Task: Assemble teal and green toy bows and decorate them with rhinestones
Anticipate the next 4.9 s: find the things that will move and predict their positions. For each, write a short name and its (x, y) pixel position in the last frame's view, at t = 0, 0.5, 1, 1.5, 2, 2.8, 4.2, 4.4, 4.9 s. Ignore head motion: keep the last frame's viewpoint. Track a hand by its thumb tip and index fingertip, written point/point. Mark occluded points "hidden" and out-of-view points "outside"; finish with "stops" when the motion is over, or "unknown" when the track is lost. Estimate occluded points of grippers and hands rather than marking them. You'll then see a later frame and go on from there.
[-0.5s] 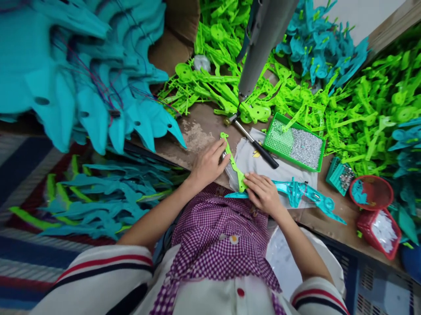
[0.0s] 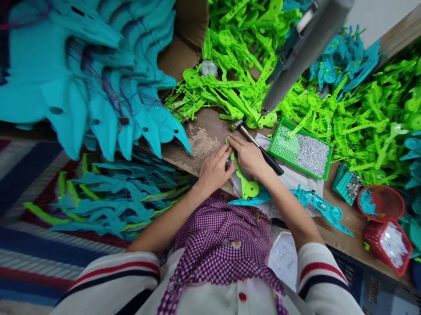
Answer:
gray electric screwdriver: (304, 54) (304, 54) (304, 54) (336, 85) (319, 106) (352, 111) (331, 105) (326, 113) (321, 114)
green plastic bow limb: (240, 173) (238, 173) (239, 172) (238, 169) (238, 170) (237, 170) (238, 169) (238, 166) (240, 164)
left hand: (233, 161)/(233, 148) (232, 161)/(233, 147) (233, 161)/(234, 148) (233, 161)/(234, 147) (233, 161)/(234, 148) (233, 160)/(235, 148) (233, 164)/(235, 151) (246, 201)/(254, 183) (245, 198)/(258, 187)
right hand: (236, 149)/(226, 137) (239, 154)/(231, 135) (275, 79)/(307, 55) (320, 85)/(306, 90) (314, 99)/(296, 106) (334, 99)/(303, 98) (310, 99)/(290, 98) (318, 109)/(301, 112) (314, 109)/(299, 114)

